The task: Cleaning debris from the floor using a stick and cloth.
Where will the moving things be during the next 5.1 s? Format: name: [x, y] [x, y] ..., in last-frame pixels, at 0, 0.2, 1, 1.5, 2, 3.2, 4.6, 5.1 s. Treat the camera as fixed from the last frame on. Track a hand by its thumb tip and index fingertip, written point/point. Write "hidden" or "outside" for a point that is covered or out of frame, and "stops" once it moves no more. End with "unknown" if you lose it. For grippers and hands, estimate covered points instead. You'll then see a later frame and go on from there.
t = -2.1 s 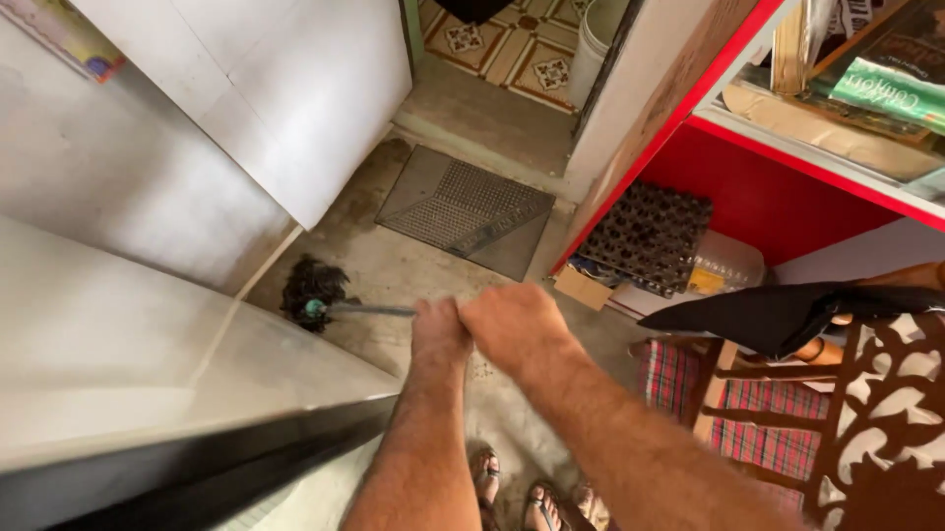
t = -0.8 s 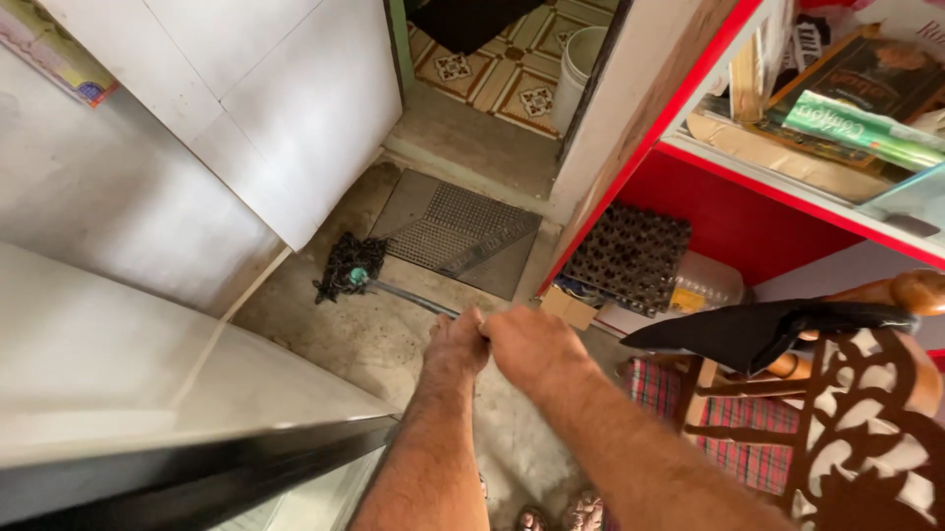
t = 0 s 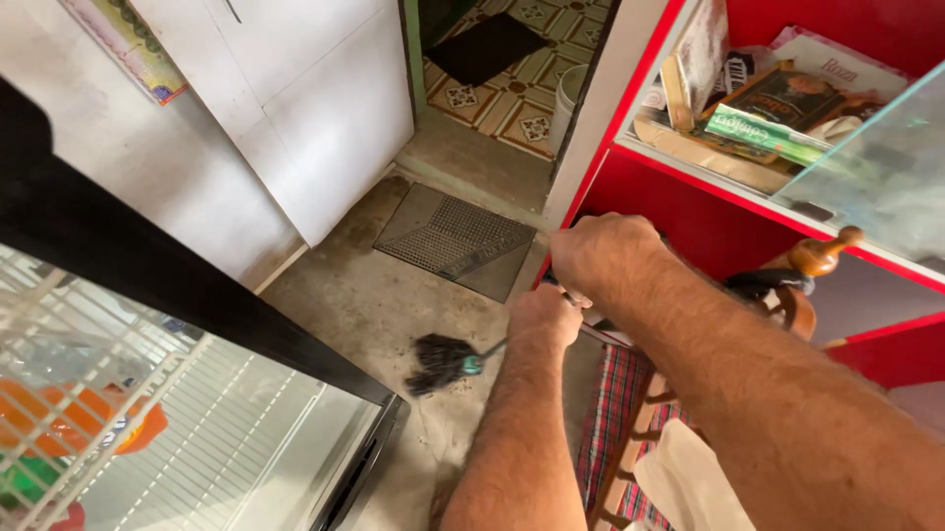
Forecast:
black string mop with teal hub and long handle: [470, 364] [536, 360] [432, 361] [480, 398] [436, 480] outside outside outside
left hand: [582, 301]/[560, 303] [637, 316]/[618, 315] [560, 380]/[562, 373] [584, 388]/[573, 367] [549, 442]/[541, 424] outside outside outside
right hand: [591, 307]/[585, 289] [608, 322]/[609, 310] [586, 407]/[579, 402] [592, 416]/[589, 395] [572, 488]/[561, 468] outside outside outside

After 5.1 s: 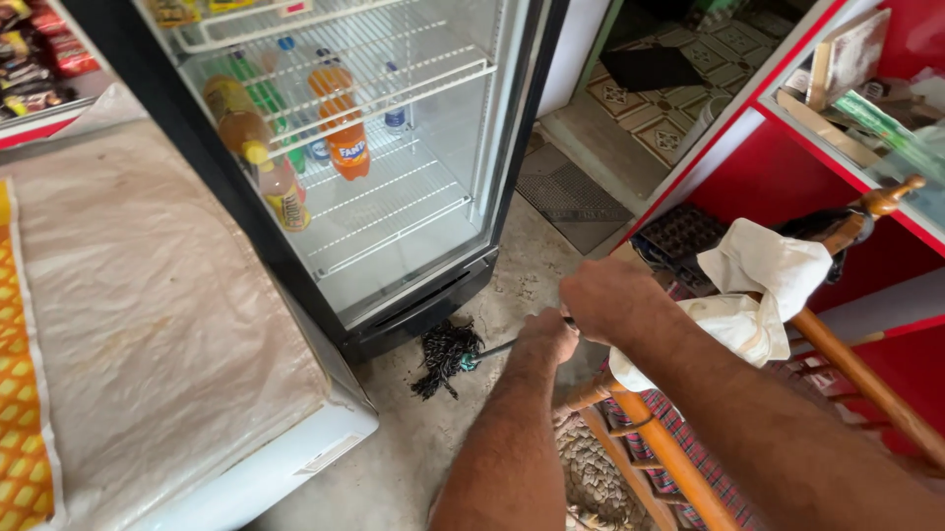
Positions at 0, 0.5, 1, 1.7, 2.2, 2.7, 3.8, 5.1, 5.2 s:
black string mop with teal hub and long handle: [465, 360] [470, 352] [463, 348] [466, 367] [472, 371] [464, 351] [445, 322] [625, 243] [659, 243]
left hand: [576, 327]/[563, 323] [558, 318]/[548, 313] [555, 322]/[544, 320] [572, 324]/[550, 325] [542, 321]/[550, 312] [531, 339]/[530, 332] [579, 336]/[576, 319] [670, 313]/[662, 313] [668, 315]/[660, 314]
right hand: [589, 322]/[586, 317] [572, 311]/[574, 289] [568, 314]/[570, 297] [551, 330]/[553, 311] [536, 355]/[546, 344] [554, 347]/[567, 343] [557, 305]/[567, 299] [675, 270]/[674, 270] [662, 281]/[665, 273]

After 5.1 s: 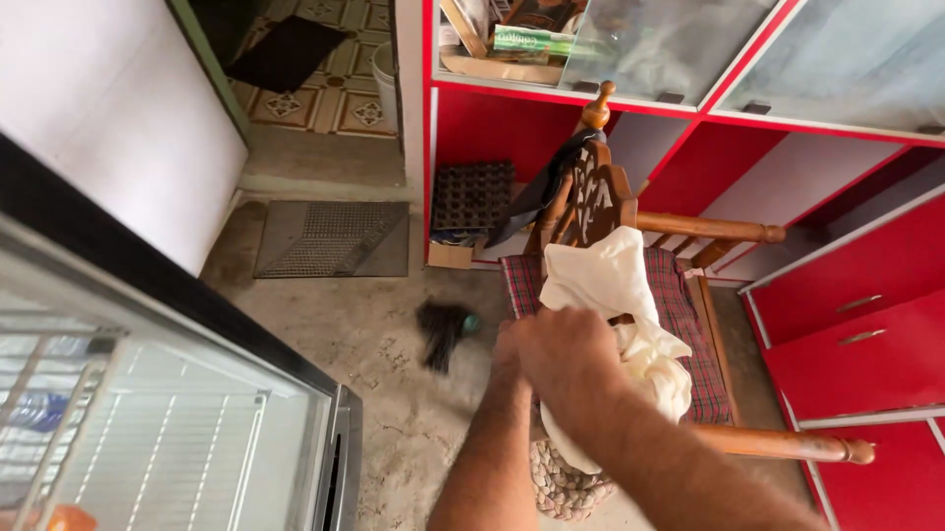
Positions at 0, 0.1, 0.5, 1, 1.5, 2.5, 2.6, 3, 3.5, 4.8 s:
black string mop with teal hub and long handle: [465, 323] [489, 291] [464, 298] [375, 389] [487, 337] [451, 375] [437, 395] [527, 470] outside outside
left hand: [541, 325]/[534, 326] [540, 325]/[532, 326] [529, 337]/[521, 337] [526, 392]/[520, 400] [513, 377]/[511, 376] [512, 431]/[508, 424] [505, 440]/[498, 431] [548, 505]/[537, 497] outside outside
right hand: [550, 362]/[548, 360] [545, 372]/[538, 357] [529, 389]/[517, 348] [568, 435]/[572, 434] [523, 424]/[523, 407] [497, 498]/[503, 482] [507, 526]/[512, 503] outside outside outside

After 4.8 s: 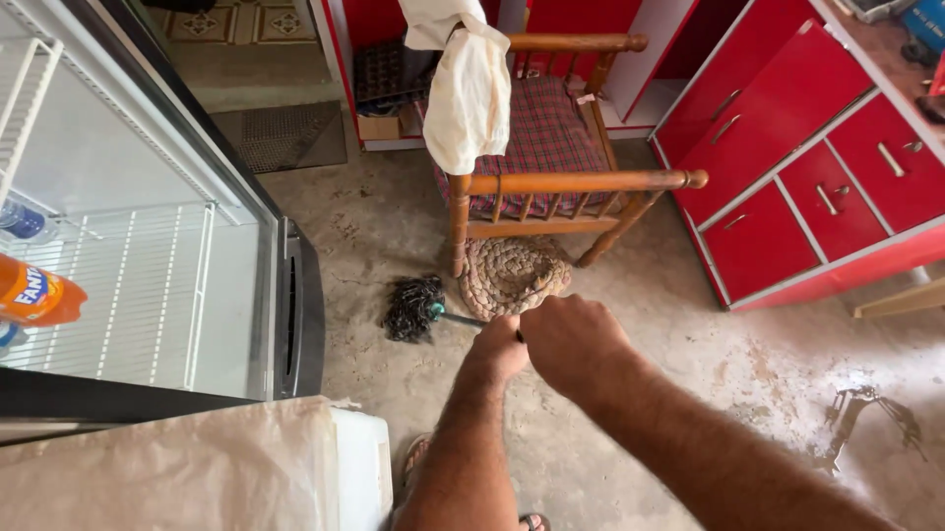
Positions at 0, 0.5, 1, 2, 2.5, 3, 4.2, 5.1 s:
black string mop with teal hub and long handle: [434, 310] [398, 389] [481, 350] [474, 314] [512, 325] [525, 521] outside [617, 390]
left hand: [539, 326]/[529, 331] [517, 361]/[515, 370] [574, 313]/[555, 322] [514, 233]/[492, 224] [538, 249]/[522, 251] [532, 364]/[526, 378] [563, 395]/[556, 404] [603, 285]/[588, 287]
right hand: [552, 346]/[552, 345] [559, 371]/[567, 362] [597, 314]/[603, 310] [530, 206]/[525, 199] [567, 224]/[564, 223] [591, 342]/[592, 335] [631, 383]/[630, 373] [673, 263]/[666, 254]

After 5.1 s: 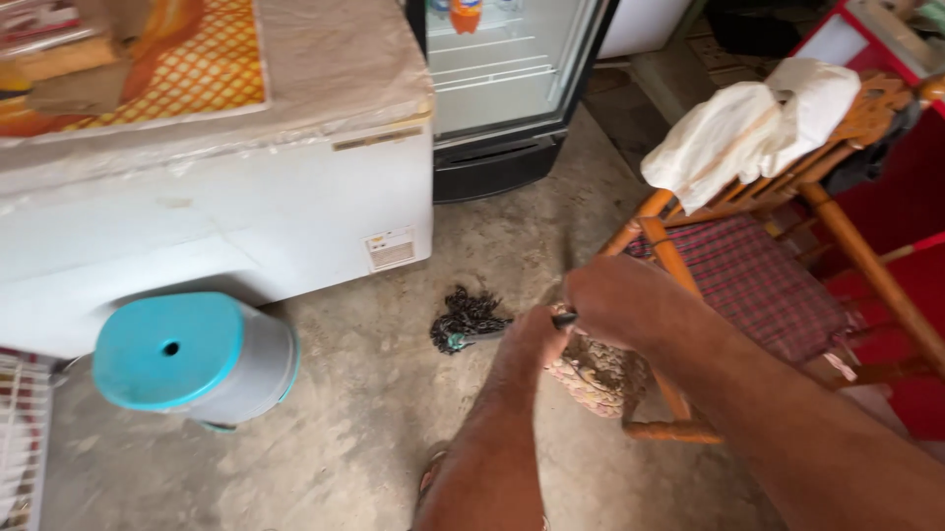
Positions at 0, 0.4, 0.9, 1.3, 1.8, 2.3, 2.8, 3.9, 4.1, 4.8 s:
black string mop with teal hub and long handle: [458, 339] [333, 415] [509, 366] [351, 456] [494, 413] [357, 471] [544, 467] [352, 491] [340, 502] [327, 496]
left hand: [561, 335]/[555, 329] [482, 382]/[474, 380] [614, 401]/[601, 376] [457, 453]/[458, 454] [584, 450]/[576, 443] [497, 431]/[484, 446] [630, 444]/[625, 445] [445, 438]/[436, 428] [447, 461]/[442, 446] [433, 441]/[428, 426]
right hand: [586, 315]/[594, 313] [515, 393]/[514, 398] [652, 427]/[656, 427] [494, 504]/[493, 505] [616, 518]/[612, 518] [520, 498]/[526, 502] [684, 463]/[687, 506] [428, 517]/[447, 506] [445, 523]/[457, 502] [420, 473]/[426, 452]

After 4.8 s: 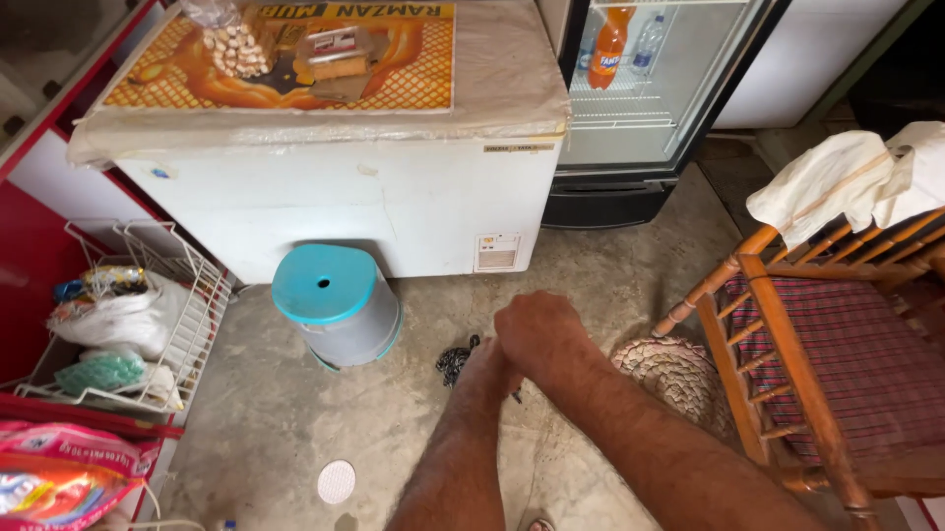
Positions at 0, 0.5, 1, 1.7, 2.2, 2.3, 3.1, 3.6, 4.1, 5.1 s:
black string mop with teal hub and long handle: [456, 364] [459, 366] [465, 366] [456, 358] [446, 352] [447, 352] [477, 366] [478, 366] [478, 348] [478, 336]
left hand: [532, 353]/[528, 349] [520, 355]/[529, 340] [529, 348]/[539, 338] [551, 334]/[543, 327] [539, 334]/[541, 332] [536, 331]/[539, 332] [568, 338]/[558, 343] [568, 338]/[559, 346] [574, 313]/[559, 318] [579, 297]/[569, 309]
right hand: [528, 350]/[534, 338] [523, 340]/[524, 323] [529, 336]/[533, 321] [533, 325]/[538, 313] [530, 315]/[537, 304] [534, 314]/[543, 304] [570, 327]/[576, 318] [575, 318]/[583, 313] [584, 293]/[585, 282] [595, 265]/[593, 258]

